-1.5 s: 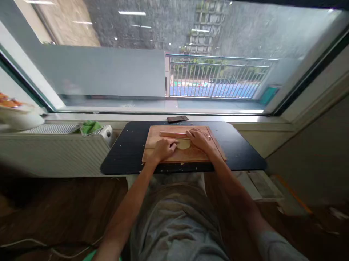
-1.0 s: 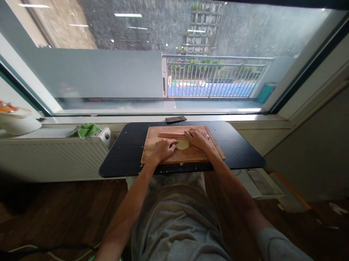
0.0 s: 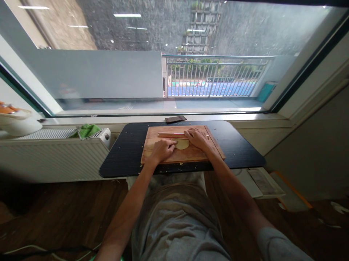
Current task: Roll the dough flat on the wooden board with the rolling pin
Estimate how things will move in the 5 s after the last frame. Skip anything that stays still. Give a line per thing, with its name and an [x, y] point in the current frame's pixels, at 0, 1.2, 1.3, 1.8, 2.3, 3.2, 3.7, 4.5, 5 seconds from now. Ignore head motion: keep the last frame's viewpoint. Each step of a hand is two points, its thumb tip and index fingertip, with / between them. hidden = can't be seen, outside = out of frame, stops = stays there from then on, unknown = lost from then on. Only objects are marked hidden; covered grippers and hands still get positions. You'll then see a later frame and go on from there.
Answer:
wooden rolling pin: [182, 136] [183, 137] [182, 136] [182, 139] [182, 144] [184, 139] [184, 141] [184, 141] [183, 137]
left hand: [173, 144]/[177, 143] [174, 144]/[177, 142] [171, 141]/[175, 137] [171, 139]/[173, 139] [170, 145]/[174, 143] [173, 131]/[171, 128] [172, 131]/[171, 129] [173, 132]/[172, 134] [170, 131]/[168, 126]
right hand: [185, 131]/[186, 135] [185, 132]/[184, 135] [184, 132]/[182, 134] [182, 137]/[181, 138] [183, 141]/[181, 143] [186, 132]/[184, 126] [183, 133]/[185, 127] [185, 135]/[185, 133] [194, 128]/[195, 128]

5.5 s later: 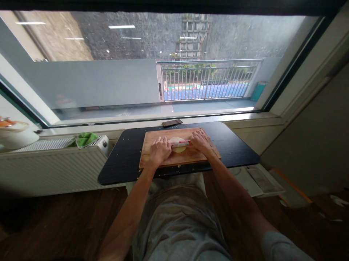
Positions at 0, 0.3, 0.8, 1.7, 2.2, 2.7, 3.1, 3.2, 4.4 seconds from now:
left hand: [169, 140]/[166, 141] [168, 138]/[167, 135] [169, 139]/[168, 140] [169, 139]/[169, 140] [170, 135]/[168, 131] [171, 138]/[170, 137] [170, 139]/[169, 138] [171, 143]/[170, 140] [170, 135]/[168, 130]

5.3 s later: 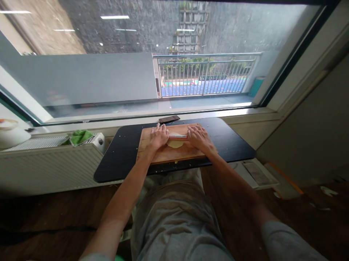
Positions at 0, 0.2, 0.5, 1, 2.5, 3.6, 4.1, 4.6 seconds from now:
left hand: [167, 131]/[165, 126] [167, 133]/[165, 127] [164, 137]/[163, 135] [157, 134]/[158, 128] stops
right hand: [189, 133]/[188, 130] [185, 133]/[185, 126] [169, 133]/[169, 124] [171, 134]/[170, 123] [169, 132]/[168, 119] [170, 135]/[169, 125] stops

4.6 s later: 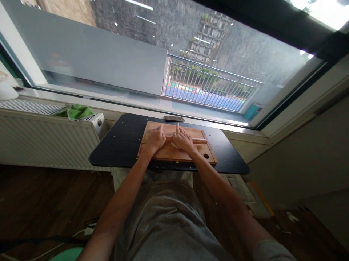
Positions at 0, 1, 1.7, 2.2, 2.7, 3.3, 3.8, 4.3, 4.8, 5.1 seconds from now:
left hand: [162, 131]/[164, 123] [162, 130]/[165, 128] stops
right hand: [175, 133]/[175, 125] [193, 137]/[193, 131] [197, 143]/[195, 144] [196, 136]/[194, 131] [194, 133]/[192, 129] [198, 142]/[199, 136] [197, 147]/[198, 144] [197, 145]/[195, 143] [196, 138]/[193, 135] [194, 131]/[193, 130]

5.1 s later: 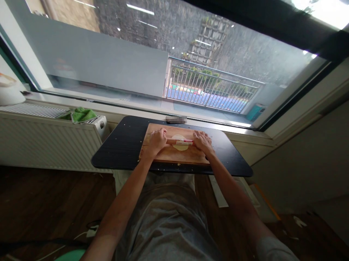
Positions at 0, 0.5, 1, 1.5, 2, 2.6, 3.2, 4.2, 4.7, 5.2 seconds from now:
right hand: [195, 133]/[194, 132] [191, 127]/[192, 128] [190, 122]/[189, 124] [188, 120]/[187, 122] [188, 125]/[188, 122] [195, 133]/[193, 128] [200, 139]/[198, 135] [192, 133]/[192, 129] [189, 130]/[189, 126] unknown

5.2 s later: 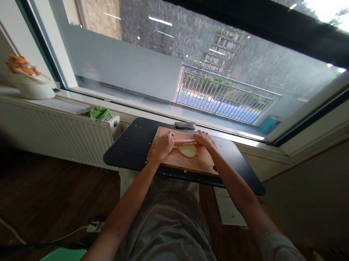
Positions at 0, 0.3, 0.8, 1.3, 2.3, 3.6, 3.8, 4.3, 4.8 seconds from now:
wooden rolling pin: [186, 142] [186, 142] [187, 143] [189, 147] [196, 133] [197, 134] [197, 134] [193, 138] [201, 131]
flat round of dough: [188, 150] [188, 150] [188, 150] [188, 150] [188, 150] [185, 149] [184, 144] [186, 148] [186, 148]
left hand: [170, 136]/[173, 135] [170, 136]/[173, 135] [172, 136]/[174, 136] [171, 136]/[174, 137] [172, 136]/[175, 136] [186, 141]/[184, 138] [182, 135]/[181, 133] [176, 132]/[177, 133] unknown

